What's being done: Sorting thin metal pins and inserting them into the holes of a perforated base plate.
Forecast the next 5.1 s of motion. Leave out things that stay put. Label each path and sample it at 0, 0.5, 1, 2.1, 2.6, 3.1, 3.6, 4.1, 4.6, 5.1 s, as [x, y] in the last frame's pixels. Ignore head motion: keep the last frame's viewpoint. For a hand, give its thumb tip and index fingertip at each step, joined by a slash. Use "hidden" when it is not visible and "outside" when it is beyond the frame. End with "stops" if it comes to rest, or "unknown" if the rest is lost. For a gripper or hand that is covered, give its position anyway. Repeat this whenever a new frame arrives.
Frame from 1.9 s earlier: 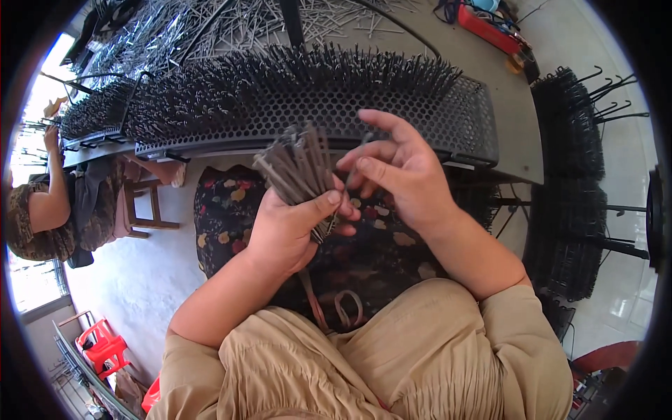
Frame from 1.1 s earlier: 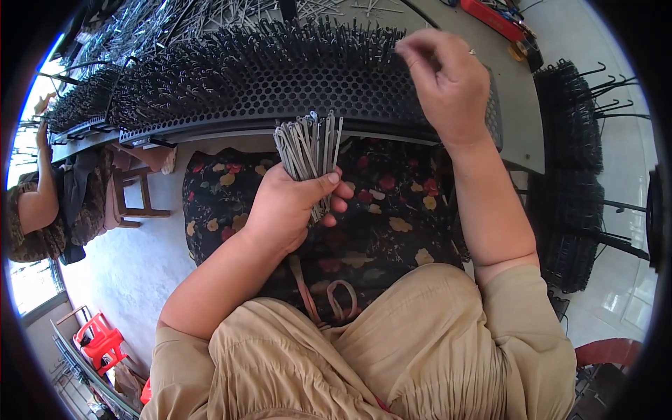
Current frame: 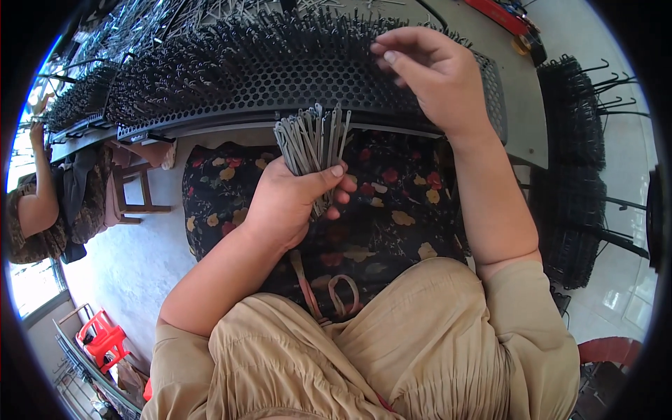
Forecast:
bundle of thin metal pins: [314, 154] [310, 150] hidden [330, 149] [329, 146] [324, 147] [328, 149] [327, 150] [327, 150] [321, 148]
thin metal pin: hidden [394, 77] [411, 104] hidden hidden hidden hidden hidden hidden hidden
thin metal pin: hidden hidden hidden [370, 128] [370, 125] [367, 123] [453, 64] [449, 55] [438, 53] [433, 52]
right hand: [388, 59]/[376, 44] [421, 50]/[429, 30] [418, 36]/[426, 26] [439, 38]/[456, 12] [432, 37]/[447, 12] [433, 53]/[441, 48] [484, 64]/[488, 50] [476, 56]/[480, 44] [472, 40]/[475, 35] [464, 37]/[463, 25]

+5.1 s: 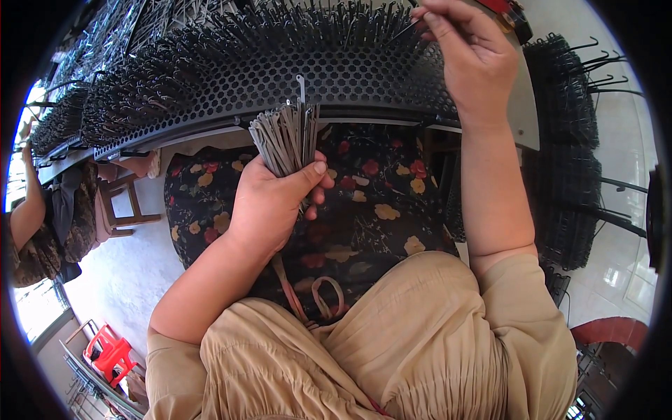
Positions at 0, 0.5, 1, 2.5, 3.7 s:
bundle of thin metal pins: [289, 147] [290, 147] [298, 151] [306, 154] [316, 155]
thin metal pin: [404, 33] [425, 33] [397, 26] hidden hidden
left hand: [321, 162]/[321, 160] [321, 163]/[321, 159] [327, 168]/[326, 167] [332, 175]/[335, 167] [338, 174]/[342, 172]
right hand: [437, 14]/[435, 0] [488, 16]/[488, 8] [414, 15]/[408, 5] [422, 38]/[427, 33] [443, 30]/[454, 15]

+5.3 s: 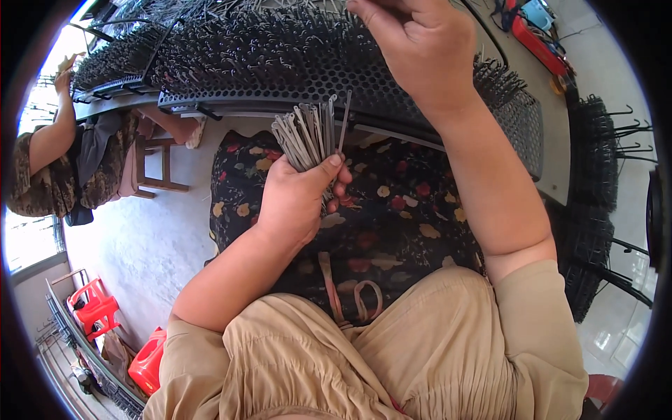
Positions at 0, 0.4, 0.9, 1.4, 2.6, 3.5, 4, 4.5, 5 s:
bundle of thin metal pins: [312, 145] [301, 144] [305, 141] [317, 139] [314, 144] [328, 148] [332, 144] [320, 142] [329, 145]
thin metal pin: hidden hidden hidden hidden hidden hidden hidden [385, 108] [399, 38]
left hand: [335, 155]/[339, 159] [329, 154]/[332, 159] [334, 150]/[338, 150] [337, 159]/[341, 153] [337, 158]/[339, 157] [350, 165]/[352, 165] [352, 159]/[353, 159] [350, 154]/[351, 154] [356, 159]/[357, 160]
right hand: [366, 4]/outside [339, 15]/[351, 6] [350, 100]/[348, 66] [366, 38]/[374, 20] [400, 47]/[432, 20] [382, 43]/[383, 27] [376, 45]/[374, 34] [401, 82]/[425, 51] [398, 45]/[410, 27]

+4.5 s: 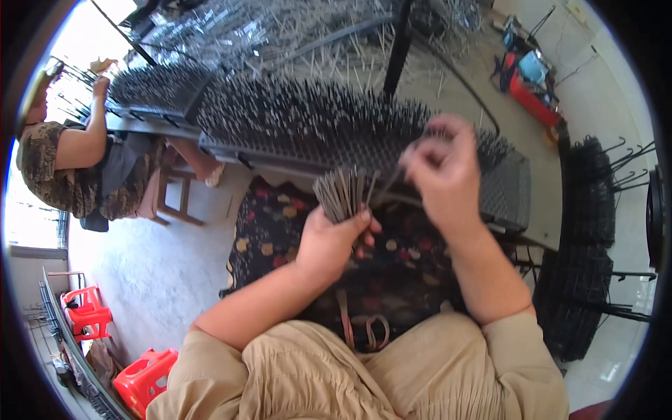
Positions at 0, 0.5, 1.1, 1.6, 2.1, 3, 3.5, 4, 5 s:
thin metal pin: [397, 175] [411, 118] hidden hidden hidden hidden hidden hidden hidden
thin metal pin: hidden [377, 195] [391, 184] [429, 112] hidden hidden hidden hidden hidden
thin metal pin: hidden hidden hidden hidden [379, 194] [408, 160] [447, 122] hidden hidden
right hand: [411, 154]/[431, 128] [410, 123]/[420, 109] [402, 166]/[405, 141] [424, 117]/[440, 102] [411, 121]/[414, 112] [413, 149]/[415, 132] [439, 124]/[455, 103] [438, 123]/[437, 106] [412, 142]/[409, 124]

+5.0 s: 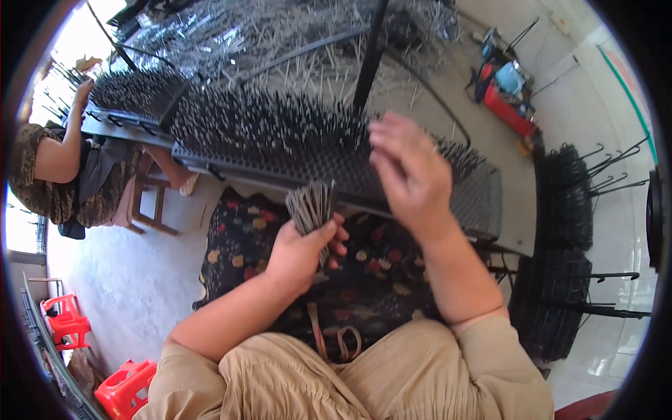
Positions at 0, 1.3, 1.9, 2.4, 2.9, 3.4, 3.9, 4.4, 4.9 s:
bundle of thin metal pins: [313, 213] hidden [346, 212] [365, 223] [345, 211] [324, 208] stops
thin metal pin: hidden hidden hidden [404, 214] [403, 206] [415, 156] [405, 163] [418, 167] [412, 169]
thin metal pin: hidden hidden hidden hidden [383, 193] [358, 192] stops
left hand: [334, 225]/[338, 221] [349, 321]/[356, 293] [366, 233]/[365, 239] [388, 243]/[388, 239] [371, 226]/[371, 221] [348, 220]/[351, 222] stops
right hand: [378, 157]/[374, 140] [310, 311]/[301, 298] [372, 209]/[376, 184] [399, 212]/[405, 184] [408, 192]/[407, 170] [436, 143]/[447, 135] [434, 163]/[436, 157] [450, 171]/[452, 165] [438, 173]/[441, 169]

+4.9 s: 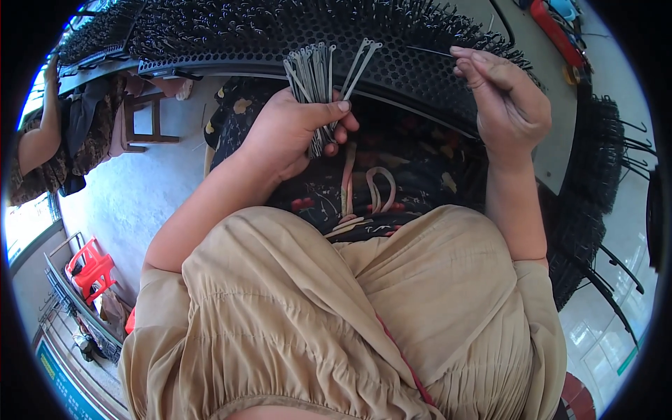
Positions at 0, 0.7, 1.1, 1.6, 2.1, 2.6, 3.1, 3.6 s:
bundle of thin metal pins: [315, 89] [312, 90] [312, 87] [314, 87] [316, 78] [278, 73] [300, 58] [361, 80]
thin metal pin: [433, 51] [434, 46] [421, 41] hidden hidden hidden hidden hidden
thin metal pin: [360, 69] [358, 70] [359, 68] [363, 71] [363, 68] [312, 47] [347, 42] [410, 79]
left hand: [345, 103]/[347, 107] [344, 103]/[347, 107] [345, 102]/[347, 105] [344, 104]/[346, 106] [345, 104]/[345, 103] [308, 80]/[304, 79] [335, 72]/[333, 72] [387, 107]/[386, 103]
right hand: [469, 63]/[474, 59] [480, 59]/[484, 57] [460, 47]/[459, 37] [423, 18]/[425, 1] [419, 49]/[406, 23] [478, 141]/[496, 115] [492, 109]/[504, 90] [431, 65]/[433, 48]

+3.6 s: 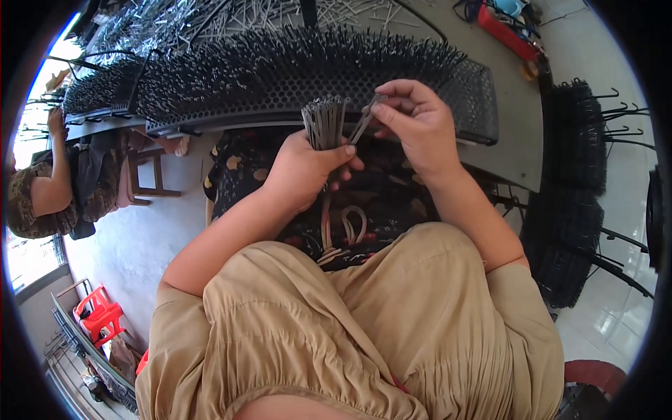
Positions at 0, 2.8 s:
left hand: [351, 148]/[350, 145] [342, 135]/[343, 138]
right hand: [379, 104]/[379, 88] [437, 51]/[440, 42]

